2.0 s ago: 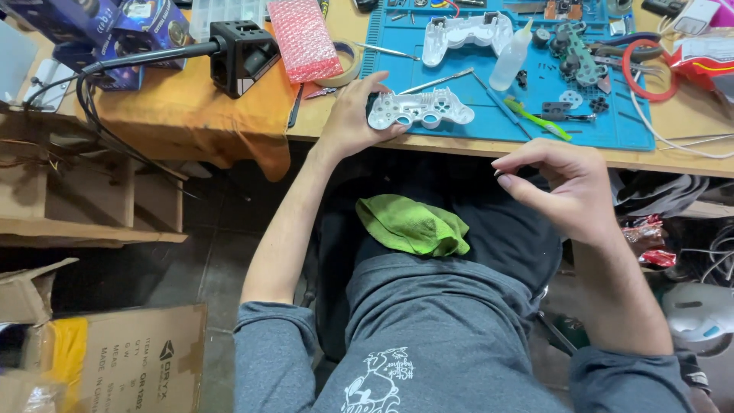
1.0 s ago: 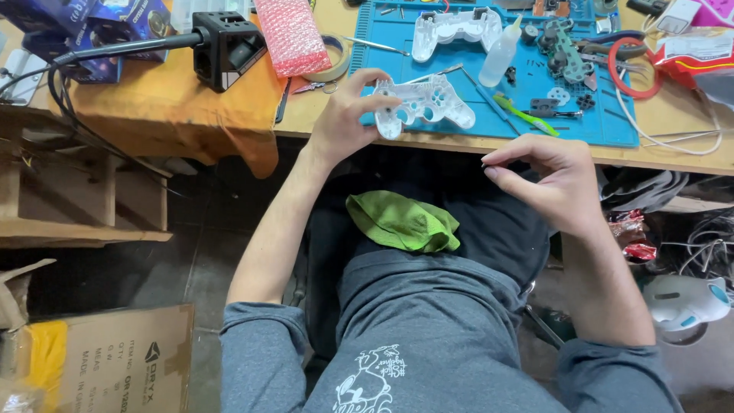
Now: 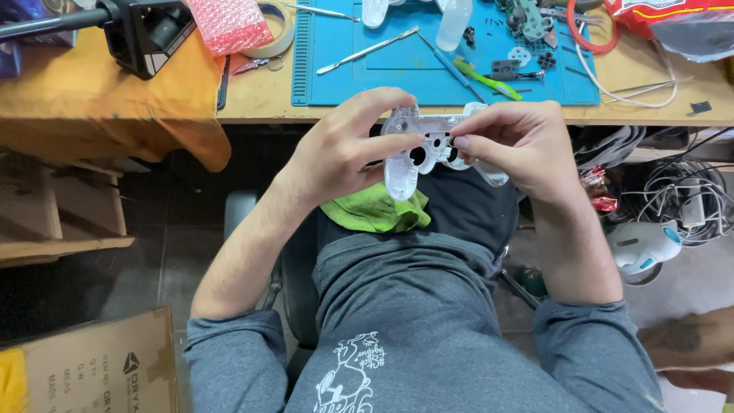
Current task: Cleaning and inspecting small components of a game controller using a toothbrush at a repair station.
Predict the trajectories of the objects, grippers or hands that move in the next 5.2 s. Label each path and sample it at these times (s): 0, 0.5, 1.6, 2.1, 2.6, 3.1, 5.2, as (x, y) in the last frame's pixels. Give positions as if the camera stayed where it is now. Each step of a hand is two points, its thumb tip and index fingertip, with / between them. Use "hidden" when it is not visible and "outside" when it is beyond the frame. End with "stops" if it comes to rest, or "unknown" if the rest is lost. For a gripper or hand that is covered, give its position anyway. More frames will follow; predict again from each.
white controller front shell: (437, 139) (439, 133) (436, 133) (442, 127) (449, 137) (452, 147) (381, 72)
left hand: (416, 156)/(423, 139) (419, 151)/(428, 139) (422, 144)/(428, 141) (410, 150)/(418, 129) (425, 150)/(420, 137) (431, 160)/(414, 142) (365, 94)/(359, 71)
right hand: (458, 143)/(455, 131) (455, 132)/(452, 129) (453, 135)/(449, 129) (443, 174)/(463, 123) (447, 175)/(457, 146) (446, 181)/(459, 154) unknown

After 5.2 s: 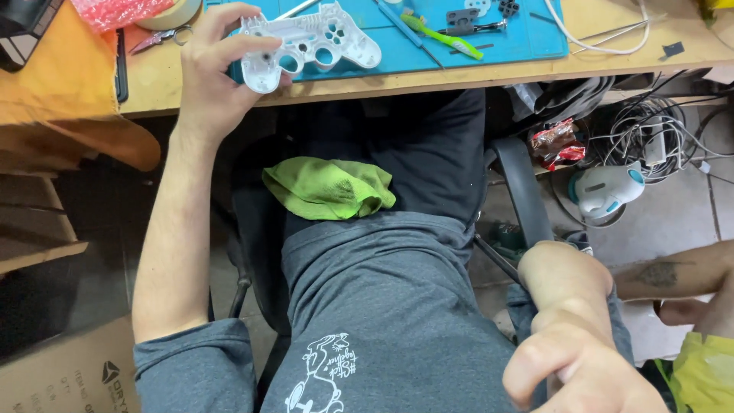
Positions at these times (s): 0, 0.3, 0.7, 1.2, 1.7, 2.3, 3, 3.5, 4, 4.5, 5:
black cross-shaped D-pad: (462, 19) (462, 19) (462, 19) (463, 23) (414, 121) (378, 138) (368, 138) (383, 163) (384, 156) (382, 147) (383, 154)
green toothbrush: (444, 38) (444, 38) (444, 38) (444, 38) (444, 38) (436, 52) (472, 11) (493, 121) (455, 137) (447, 134) (440, 151)
left hand: (294, 71)/(280, 45) (291, 72)/(264, 21) (282, 83)/(265, 19) (267, 96)/(249, 3) (377, 154)/(387, 95) (377, 156)/(378, 107) (364, 155)/(368, 105) (377, 178)/(373, 137) (379, 181)/(379, 130) (391, 179)/(386, 155) (394, 183)/(391, 164)

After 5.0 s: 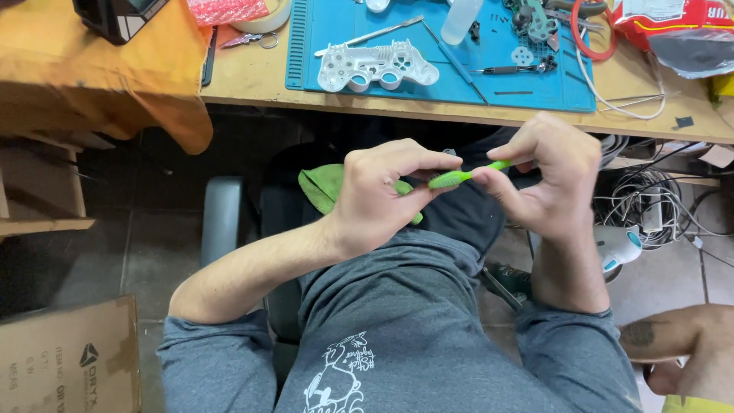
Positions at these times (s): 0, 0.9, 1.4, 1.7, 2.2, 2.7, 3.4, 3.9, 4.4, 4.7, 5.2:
black cross-shaped D-pad: (448, 157) (453, 174) (450, 174) (447, 174) (446, 170) (449, 174) (457, 180) (453, 169) (462, 182) (461, 188) (446, 215)
green toothbrush: (487, 169) (493, 184) (521, 171) (517, 157) (516, 162) (507, 159) (491, 169) (518, 164) (519, 178) (511, 184) (509, 200)
left hand: (456, 183)/(460, 165) (454, 194)/(462, 173) (458, 196)/(459, 162) (455, 195)/(455, 161) (450, 189)/(451, 152) (451, 194)/(458, 162) (456, 198)/(464, 152) (459, 193)/(460, 143) (454, 194)/(470, 173) (459, 182)/(462, 186) (459, 195)/(455, 208)
right hand: (476, 172)/(498, 160) (485, 186)/(507, 172) (518, 173)/(533, 160) (514, 159)/(536, 151) (513, 163)/(530, 158) (502, 165)/(518, 160) (486, 174)/(507, 163) (514, 166)/(530, 152) (510, 183)/(535, 160) (494, 196)/(522, 165) (508, 211)/(521, 179)

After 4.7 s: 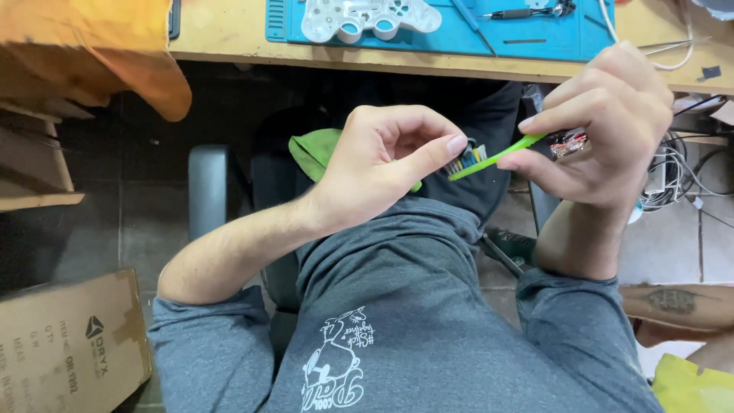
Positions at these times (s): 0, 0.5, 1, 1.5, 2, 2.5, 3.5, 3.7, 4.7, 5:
black cross-shaped D-pad: (464, 151) (447, 182) (442, 185) (447, 182) (446, 185) (448, 179) (454, 155) (452, 153) (447, 144) (448, 141)
green toothbrush: (516, 147) (516, 164) (530, 137) (513, 168) (526, 135) (532, 149) (531, 122) (510, 148) (516, 120) (548, 123)
left hand: (462, 144)/(466, 149) (462, 160)/(457, 174) (461, 165)/(458, 179) (461, 160)/(458, 175) (462, 164)/(462, 178) (464, 158)/(458, 175) (443, 147)/(443, 152) (450, 154)/(452, 157) (465, 162)/(467, 132) (453, 147)/(464, 138)
right hand: (501, 160)/(533, 124) (516, 177)/(530, 141) (526, 147)/(537, 121) (515, 171)/(525, 140) (518, 149)/(528, 123) (529, 148)/(534, 122) (530, 120)/(540, 113) (513, 154)/(514, 136) (504, 115)/(516, 113) (549, 120)/(556, 115)

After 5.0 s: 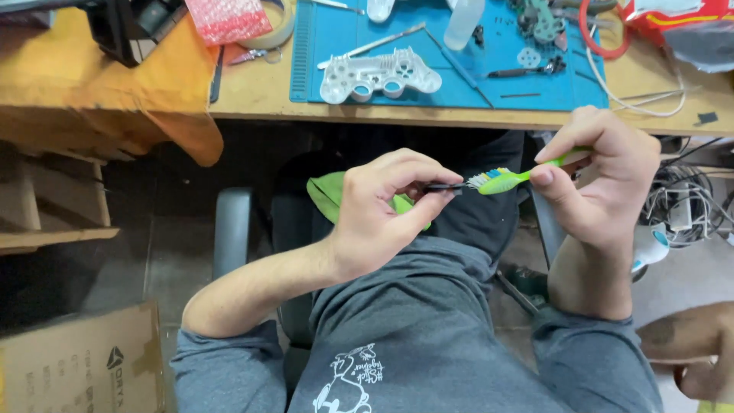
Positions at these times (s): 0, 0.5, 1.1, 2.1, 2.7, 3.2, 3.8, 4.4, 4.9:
black cross-shaped D-pad: (445, 187) (436, 183) (435, 189) (443, 195) (436, 203) (438, 188) (447, 220) (442, 243) (446, 231)
green toothbrush: (537, 171) (517, 170) (539, 154) (527, 169) (498, 186) (522, 163) (537, 196) (506, 199) (527, 169)
left hand: (450, 192)/(458, 185) (447, 189)/(449, 187) (438, 188)/(441, 190) (444, 193)/(448, 194) (442, 204)/(453, 188) (448, 191)/(454, 182) (448, 205)/(444, 230) (457, 223)/(451, 249) (450, 216)/(442, 242)
right hand: (535, 169)/(544, 163) (510, 167)/(524, 165) (533, 149)/(551, 152) (521, 168)/(534, 161) (486, 194)/(501, 178) (517, 162)/(528, 158) (528, 199)/(533, 182) (502, 209)/(503, 190) (521, 177)/(525, 166)

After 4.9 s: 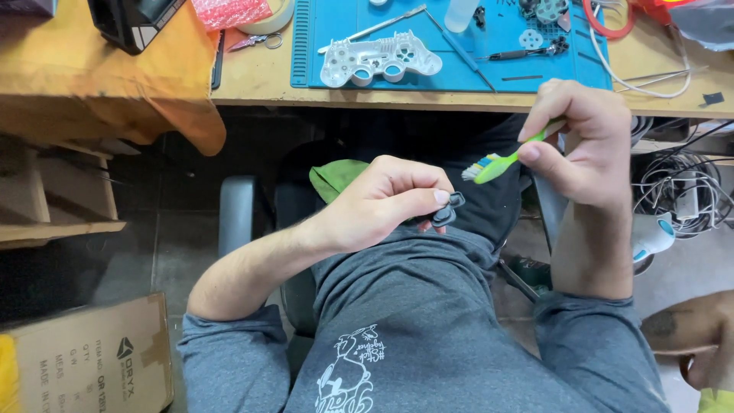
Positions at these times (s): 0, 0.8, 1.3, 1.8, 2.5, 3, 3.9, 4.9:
black cross-shaped D-pad: (446, 210) (455, 187) (451, 189) (440, 177) (447, 181) (453, 175) (451, 154) (445, 154)
green toothbrush: (528, 147) (534, 144) (516, 156) (541, 139) (533, 144) (524, 161) (492, 171) (489, 156)
left hand: (450, 194)/(443, 221) (448, 191)/(440, 198) (445, 185)/(445, 190) (436, 173)/(437, 177) (439, 176)/(438, 182) (442, 175)/(445, 177) (436, 166)/(444, 152) (434, 165)/(449, 151)
right hand: (521, 155)/(526, 145) (528, 149)/(539, 142) (506, 158)/(520, 153) (530, 136)/(540, 138) (528, 138)/(539, 142) (521, 154)/(528, 154) (484, 177)/(502, 155) (485, 155)/(492, 152)

